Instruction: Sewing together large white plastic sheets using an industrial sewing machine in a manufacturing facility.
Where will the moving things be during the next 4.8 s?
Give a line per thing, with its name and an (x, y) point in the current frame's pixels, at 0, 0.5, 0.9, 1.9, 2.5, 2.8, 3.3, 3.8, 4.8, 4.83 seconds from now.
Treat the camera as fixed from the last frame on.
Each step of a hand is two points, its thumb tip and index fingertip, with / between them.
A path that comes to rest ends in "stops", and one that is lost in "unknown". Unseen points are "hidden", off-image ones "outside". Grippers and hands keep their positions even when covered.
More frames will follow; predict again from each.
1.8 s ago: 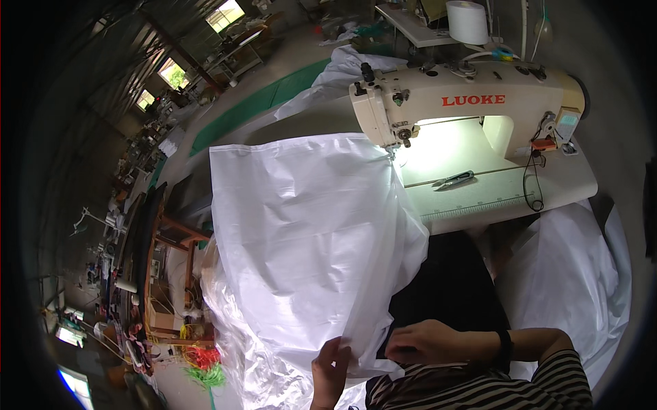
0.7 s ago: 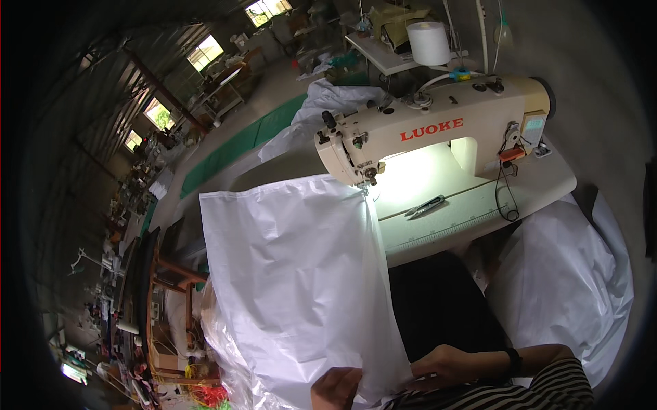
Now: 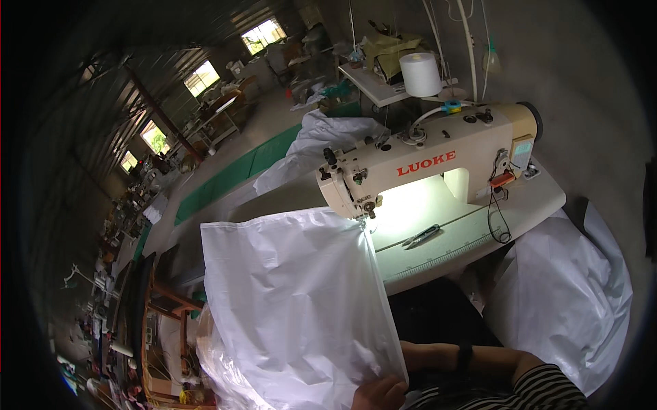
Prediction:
large white plastic sheet with clear liner: (296, 312) (293, 298) (288, 291) (302, 285) (300, 297) (297, 306) (309, 316) (301, 309) (306, 313) (306, 313)
left hand: (399, 391)/(396, 389) (397, 375)/(393, 373) (384, 316)/(382, 313) (270, 277)/(262, 262) (330, 374)/(319, 371) (418, 365)/(409, 352) outside/(335, 401) outside (387, 376)/(382, 372) (385, 378)/(381, 374)
right hand: (377, 340)/(369, 341) (390, 301)/(385, 281) (382, 273)/(380, 262) (401, 379)/(405, 372) (406, 329)/(407, 321) (368, 342)/(364, 344) (410, 359)/(405, 366) (437, 364)/(436, 368) (414, 382)/(416, 377) (412, 386)/(413, 380)

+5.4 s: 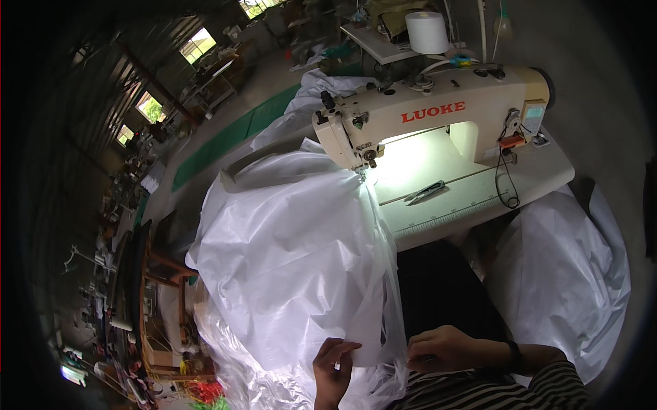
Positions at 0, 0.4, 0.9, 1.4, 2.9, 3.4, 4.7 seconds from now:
large white plastic sheet with clear liner: (298, 272) (296, 270) (292, 273) (289, 275) (286, 268) (290, 279) (288, 253)
left hand: (353, 352)/(356, 340) (369, 354)/(368, 348) (343, 348)/(341, 344) (339, 348)/(334, 344) (338, 363)/(336, 359) (372, 368)/(374, 363) (398, 333)/(394, 330)
right hand: (410, 367)/(410, 361) (395, 341)/(395, 331) (401, 345)/(405, 351) (393, 348)/(399, 349) (389, 357)/(385, 347) (399, 409)/(406, 398) (390, 249)/(386, 228)

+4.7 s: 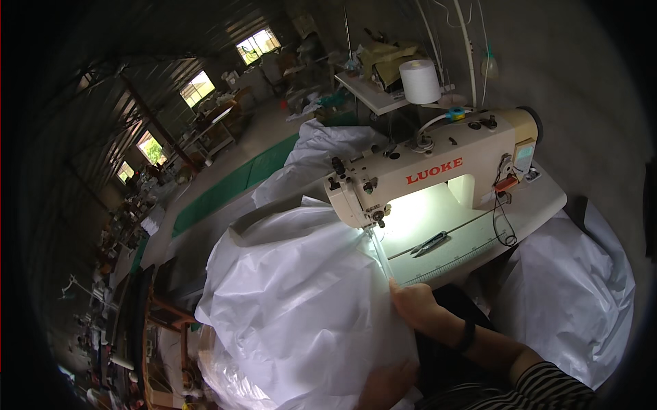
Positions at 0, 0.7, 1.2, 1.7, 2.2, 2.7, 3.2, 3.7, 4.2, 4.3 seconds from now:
large white plastic sheet with clear liner: (303, 307) (311, 307) (302, 303) (296, 300) (294, 300) (296, 300) (300, 314) (298, 317) (296, 320) (312, 324)
left hand: (413, 372)/(409, 371) (442, 371)/(441, 369) (390, 339)/(378, 331) (375, 305)/(366, 281) (366, 283)/(360, 263) (381, 303)/(380, 288) (394, 360)/(377, 346) (313, 361)/(299, 360) (283, 405)/(277, 398) (272, 398)/(268, 394)
right hand: (399, 297)/(394, 279) (412, 321)/(404, 300) (383, 279)/(381, 264) (384, 278)/(381, 260) (377, 263)/(376, 247) (380, 264)/(376, 248) (393, 304)/(387, 303) (379, 323)/(386, 319) (382, 357)/(376, 352) (448, 319)/(433, 311)

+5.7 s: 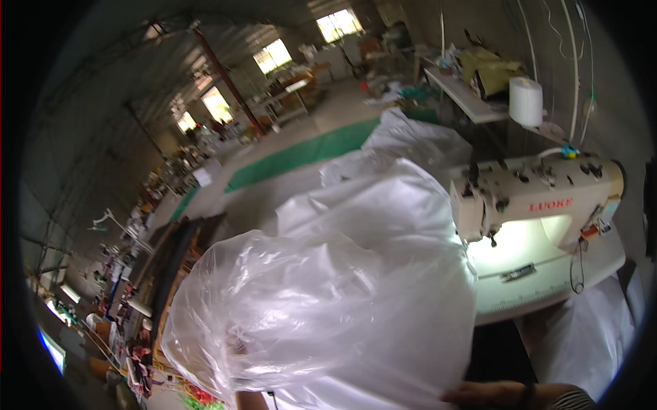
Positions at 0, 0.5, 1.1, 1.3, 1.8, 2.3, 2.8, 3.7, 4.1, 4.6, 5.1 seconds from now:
large white plastic sheet with clear liner: (344, 297) (365, 314) (379, 309) (375, 308) (373, 311) (376, 313) (389, 297) (367, 296) (369, 301) (362, 295) (364, 289)
left hand: (261, 318)/(251, 305) (302, 351)/(290, 337) (352, 399)/(346, 385) outside (296, 325)/(285, 312) outside (402, 302)/(400, 276) (328, 323)/(309, 299) (327, 266)/(323, 256) (311, 274)/(306, 270) (312, 231)/(311, 229)
right hand: (443, 392)/(436, 391) (461, 403)/(451, 397) (470, 361)/(466, 344) (471, 359)/(467, 353) (472, 372)/(469, 366) (476, 369)/(471, 362) (475, 361)/(478, 344) (467, 359)/(468, 347) (469, 355)/(467, 347) (468, 354)/(471, 353) (467, 354)/(469, 355)

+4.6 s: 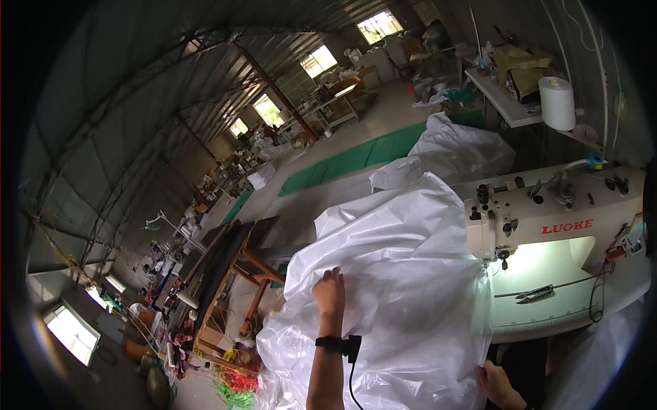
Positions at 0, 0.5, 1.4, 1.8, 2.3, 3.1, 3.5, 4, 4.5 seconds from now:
large white plastic sheet with clear liner: (386, 302) (387, 298) (383, 302) (382, 306) (374, 292) (376, 334) (373, 334) (379, 329) (381, 321)
left hand: (344, 280)/(340, 276) (345, 242)/(344, 240) (341, 310)/(347, 296) (305, 273)/(302, 266) outside (408, 343)/(399, 310) (442, 338)/(448, 324) (468, 319)/(472, 296) (480, 319)/(484, 298)
right hand: (478, 370)/(481, 370) (477, 371)/(480, 372) (478, 369)/(479, 362) (482, 367)/(483, 360) (473, 372)/(478, 371) (471, 394)/(480, 383) (461, 384)/(456, 382) (482, 395)/(482, 395) (489, 367)/(491, 357)

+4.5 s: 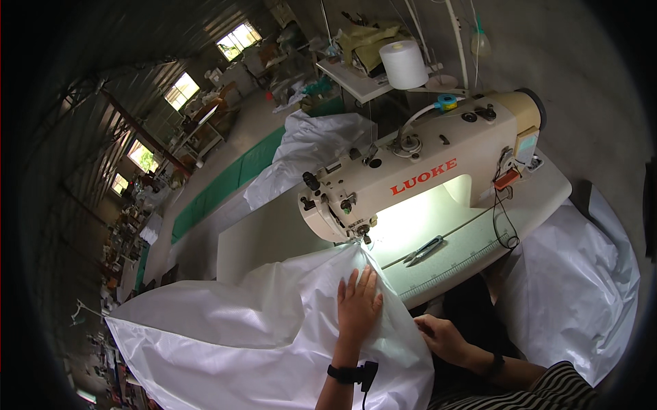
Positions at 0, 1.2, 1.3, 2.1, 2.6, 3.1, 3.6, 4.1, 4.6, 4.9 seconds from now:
large white plastic sheet with clear liner: (282, 333) (276, 338) (276, 338) (274, 329) (283, 342) (281, 343) (283, 347) stops
left hand: (380, 294)/(374, 274) (371, 279)/(370, 261) (370, 279)/(369, 261) (354, 263)/(358, 254) (350, 377)/(350, 363) (362, 395)/(352, 383) outside/(394, 405) (367, 407)/(365, 403) outside outside/(405, 406)
right hand: (414, 333)/(411, 324) (386, 281)/(384, 276) (386, 281)/(384, 277) (375, 273)/(371, 261) (433, 371)/(427, 361) (422, 374)/(419, 363) outside (433, 388)/(426, 378) outside/(421, 408) outside

